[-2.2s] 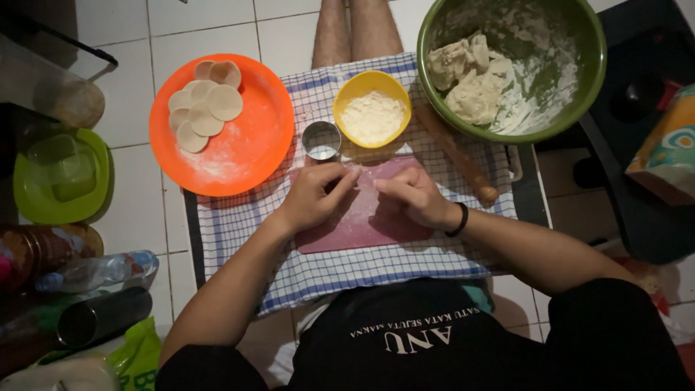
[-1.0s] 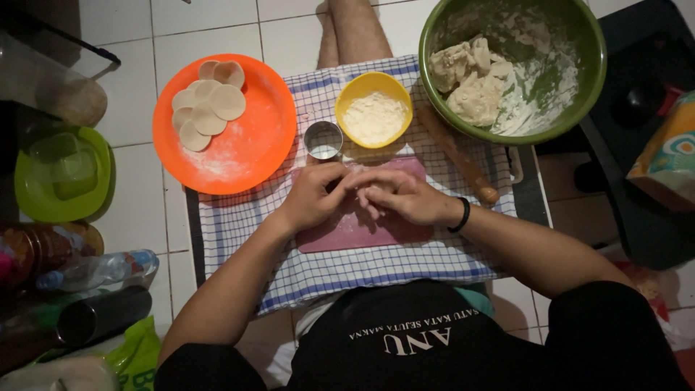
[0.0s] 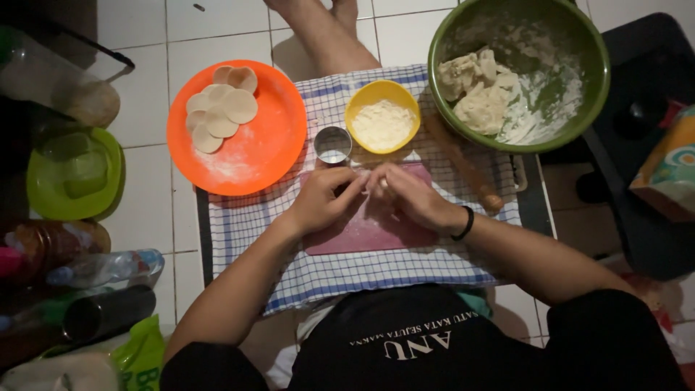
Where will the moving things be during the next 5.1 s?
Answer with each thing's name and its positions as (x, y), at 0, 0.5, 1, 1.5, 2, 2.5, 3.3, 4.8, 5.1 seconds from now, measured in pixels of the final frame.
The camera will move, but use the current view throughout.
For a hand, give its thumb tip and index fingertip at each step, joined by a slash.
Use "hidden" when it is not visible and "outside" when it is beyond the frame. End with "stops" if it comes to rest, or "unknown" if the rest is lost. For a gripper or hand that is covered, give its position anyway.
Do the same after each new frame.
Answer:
right hand: (386, 170)/(366, 186) (366, 210)/(362, 202) (382, 184)/(375, 205) (388, 180)/(377, 202) (368, 202)/(358, 199) (376, 196)/(386, 221) (373, 205)/(361, 200) (367, 205)/(349, 186) (367, 203)/(363, 200)

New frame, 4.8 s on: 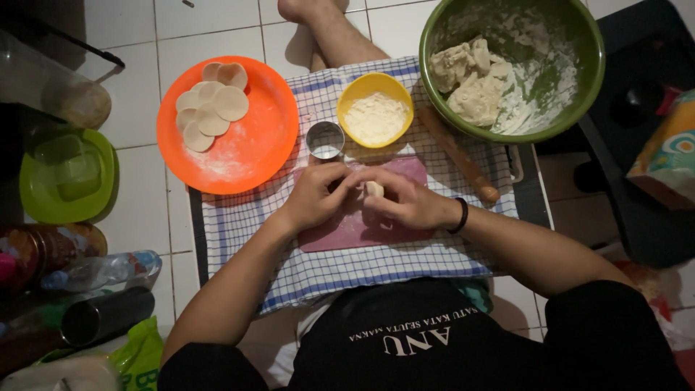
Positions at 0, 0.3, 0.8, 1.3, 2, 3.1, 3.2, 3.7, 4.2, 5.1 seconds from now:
small dough ball: (375, 189) (379, 188) (383, 189) (387, 192) (377, 193) (391, 196) (392, 191) (379, 189) (386, 188) (388, 186)
right hand: (361, 200)/(343, 181) (361, 199)/(357, 195) (361, 197)/(357, 193) (373, 190)/(373, 205) (362, 203)/(355, 194) (377, 192)/(375, 210) (381, 186)/(372, 205) (358, 215)/(348, 182) (362, 199)/(359, 189) (373, 188)/(372, 202)

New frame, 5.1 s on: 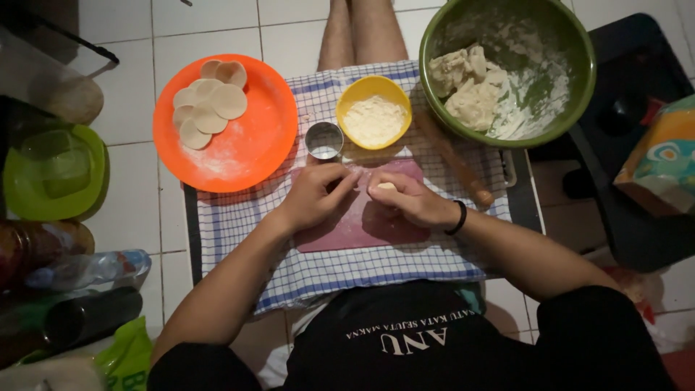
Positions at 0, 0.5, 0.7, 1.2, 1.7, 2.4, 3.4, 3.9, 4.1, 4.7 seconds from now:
small dough ball: (386, 187) hidden hidden hidden (378, 191) (380, 171) (379, 176) (378, 179) (380, 181) (376, 184)
right hand: (371, 189)/(369, 203) (373, 186)/(384, 212) (374, 185)/(386, 210) (373, 184)/(387, 211) (383, 178)/(364, 196) (372, 172)/(352, 176) (380, 170)/(366, 197) (371, 182)/(356, 190) (370, 183)/(357, 195) (372, 178)/(363, 196)

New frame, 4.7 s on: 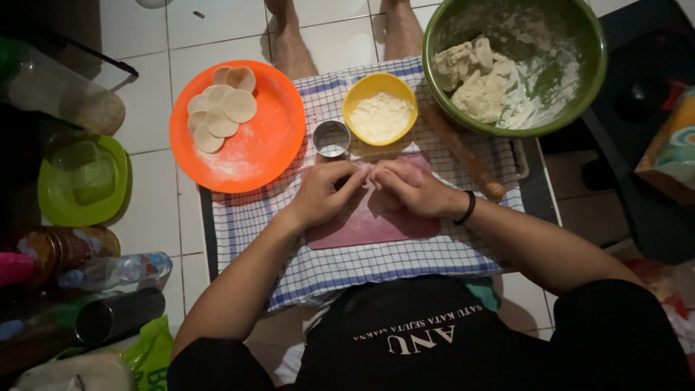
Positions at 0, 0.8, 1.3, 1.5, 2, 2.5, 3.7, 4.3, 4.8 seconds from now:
small dough ball: (383, 178) (377, 184) (378, 183) (375, 185) (378, 173) (377, 178) hidden (375, 191) (374, 192)
right hand: (379, 172)/(371, 190) (370, 191)/(359, 182) (369, 194)/(363, 184) (369, 193)/(358, 183) (376, 174)/(360, 169) (374, 178)/(358, 186) (373, 189)/(351, 188) (368, 199)/(349, 188) (369, 193)/(360, 204)

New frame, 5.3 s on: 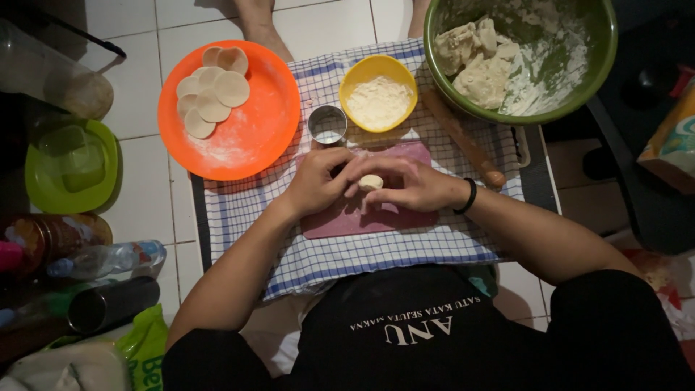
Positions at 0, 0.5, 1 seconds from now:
right hand: (366, 198)/(343, 180) (368, 189)/(358, 192) (365, 189)/(355, 178)

